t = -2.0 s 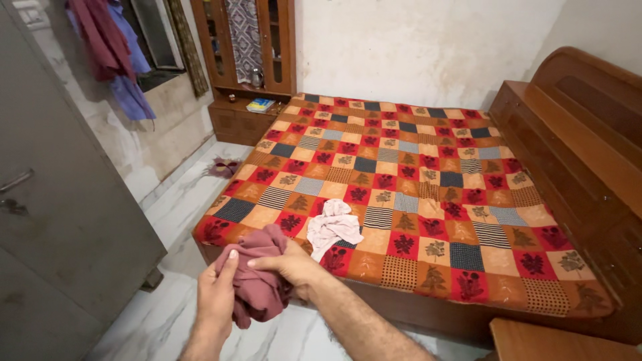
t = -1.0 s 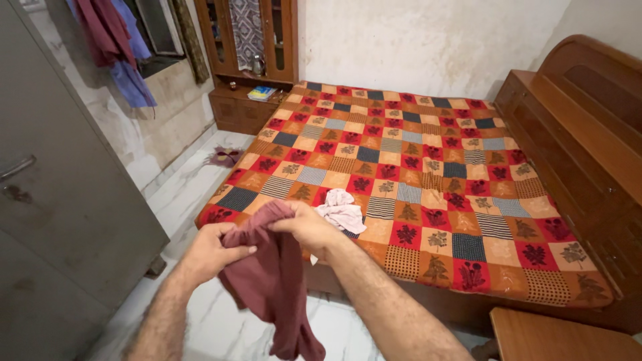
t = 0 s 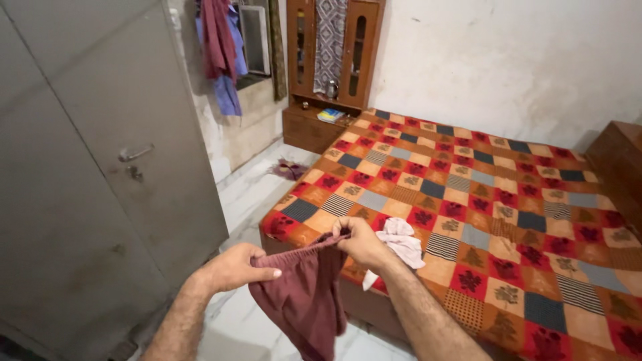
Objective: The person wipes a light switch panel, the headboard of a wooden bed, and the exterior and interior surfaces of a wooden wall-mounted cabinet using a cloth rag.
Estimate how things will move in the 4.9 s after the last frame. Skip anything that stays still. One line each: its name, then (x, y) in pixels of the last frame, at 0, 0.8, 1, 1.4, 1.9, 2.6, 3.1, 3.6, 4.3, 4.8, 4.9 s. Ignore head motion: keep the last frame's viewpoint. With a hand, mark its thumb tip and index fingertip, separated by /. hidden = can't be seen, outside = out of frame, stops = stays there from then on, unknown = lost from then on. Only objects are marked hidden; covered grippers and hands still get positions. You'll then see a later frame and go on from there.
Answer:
maroon cloth rag: (303, 294) (270, 285) (256, 268) (235, 231) (230, 176) (240, 157) (229, 120) (223, 121) (247, 134) (233, 130) (230, 133)
left hand: (276, 275)/(261, 275) (239, 262)/(230, 261) (232, 245)/(223, 243) (213, 217)/(207, 199) (212, 105)/(212, 106) (203, 96)/(199, 93) (230, 104)/(199, 64) (201, 92)/(204, 79) (248, 129)/(207, 77) (229, 133)/(215, 117) (219, 124)/(206, 108)
right hand: (336, 246)/(336, 241) (302, 256)/(289, 253) (284, 258)/(277, 249) (260, 221)/(259, 208) (227, 132)/(222, 118) (250, 113)/(245, 105) (227, 54)/(228, 53) (270, 100)/(287, 101) (249, 96)/(253, 100) (267, 99)/(268, 114) (271, 100)/(288, 116)

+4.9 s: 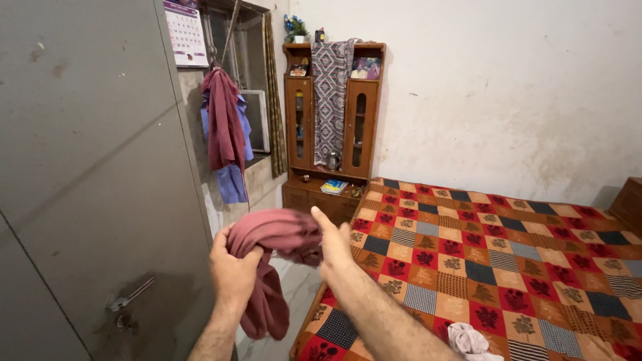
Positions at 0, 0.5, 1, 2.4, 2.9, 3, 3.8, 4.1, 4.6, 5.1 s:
maroon cloth rag: (269, 251) (256, 251) (261, 246) (313, 225) (299, 214) (293, 206) (277, 157) (283, 141) (288, 132) (284, 117)
left hand: (259, 244)/(242, 226) (249, 228)/(231, 202) (241, 236)/(211, 218) (284, 200)/(292, 201) (273, 189)/(280, 189) (267, 181)/(275, 183) (260, 139)/(275, 138) (266, 128)/(276, 127) (274, 125)/(277, 127) (286, 116)/(280, 112)
right hand: (315, 208)/(327, 218) (250, 265)/(259, 213) (254, 243)/(259, 220) (338, 198)/(318, 202) (316, 194)/(304, 194) (309, 191)/(298, 193) (276, 157)/(282, 148) (289, 135)/(288, 131) (297, 126)/(294, 127) (293, 117)/(286, 118)

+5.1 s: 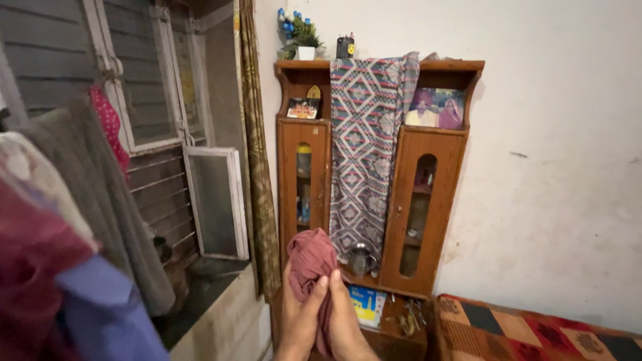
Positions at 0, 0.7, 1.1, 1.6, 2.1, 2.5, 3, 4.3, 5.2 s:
maroon cloth rag: (312, 271) (339, 216) (344, 216) (377, 206) (389, 211) (393, 228) (414, 233) outside outside
left hand: (324, 279)/(301, 254) (345, 210)/(333, 200) (346, 200)/(337, 197) (371, 193)/(371, 193) (384, 194)/(387, 195) (380, 201)/(382, 204) (401, 207)/(402, 210) (473, 337)/(472, 325) outside
right hand: (337, 271)/(314, 265) (353, 225)/(348, 215) (363, 213)/(348, 207) (387, 206)/(381, 203) (401, 208)/(395, 212) (422, 244)/(413, 252) (456, 244)/(440, 243) outside/(508, 360) outside

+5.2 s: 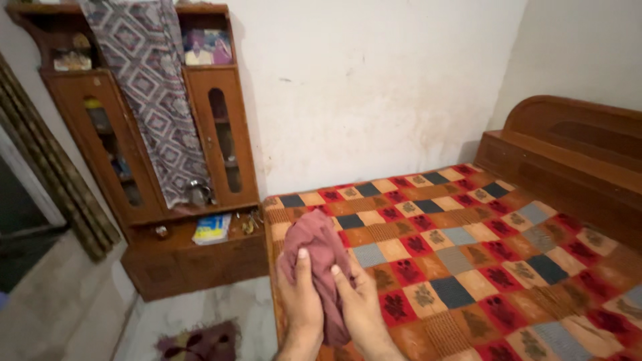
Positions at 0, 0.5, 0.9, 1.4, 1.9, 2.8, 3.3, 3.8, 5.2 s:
maroon cloth rag: (317, 269) (456, 302) outside outside outside outside outside outside (592, 200)
left hand: (300, 253)/(303, 243) (442, 284)/(429, 269) outside/(614, 244) (614, 243)/(617, 241) outside outside outside outside (595, 195)/(576, 189)
right hand: (334, 268)/(327, 256) (474, 296)/(456, 283) outside outside outside outside outside outside (601, 214)/(599, 201)

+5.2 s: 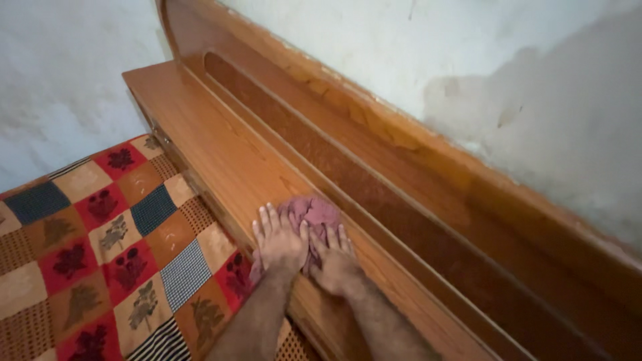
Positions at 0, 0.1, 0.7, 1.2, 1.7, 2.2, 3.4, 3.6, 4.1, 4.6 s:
maroon cloth rag: (301, 233) (300, 234) (308, 227) (268, 183) (262, 163) (256, 171) (251, 139) (249, 133) (250, 137) (223, 117)
left hand: (305, 222)/(281, 206) (307, 223)/(280, 203) (309, 236)/(300, 214) (269, 183)/(262, 165) (258, 163)/(258, 149) (255, 172)/(249, 156) (249, 138)/(251, 127) (248, 132)/(247, 121) (250, 136)/(249, 125) (224, 121)/(219, 108)
right hand: (308, 270)/(313, 229) (304, 276)/(312, 232) (311, 276)/(317, 226) (267, 231)/(276, 188) (247, 201)/(265, 165) (244, 210)/(260, 170) (233, 170)/(257, 142) (234, 164)/(254, 137) (232, 161)/(255, 137) (225, 145)/(227, 115)

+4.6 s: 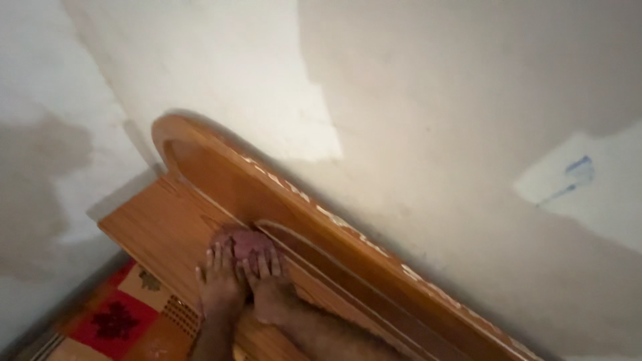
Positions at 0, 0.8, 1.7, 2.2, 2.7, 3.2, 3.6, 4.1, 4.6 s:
maroon cloth rag: (239, 259) (243, 252) (263, 243) (270, 279) (226, 242) (186, 203) (170, 183) (158, 210) (247, 269)
left hand: (241, 262)/(227, 241) (223, 243)/(223, 246) (192, 147)/(195, 128) (281, 291)/(276, 263) (238, 252)/(226, 222) (193, 212)/(186, 186) (158, 189)/(153, 171) (168, 225)/(158, 202) (262, 298)/(245, 266)
right hand: (257, 304)/(246, 257) (250, 283)/(243, 262) (308, 253)/(314, 255) (280, 296)/(307, 269) (237, 271)/(267, 239) (188, 228)/(208, 199) (157, 202)/(170, 175) (170, 245)/(185, 216) (268, 291)/(277, 266)

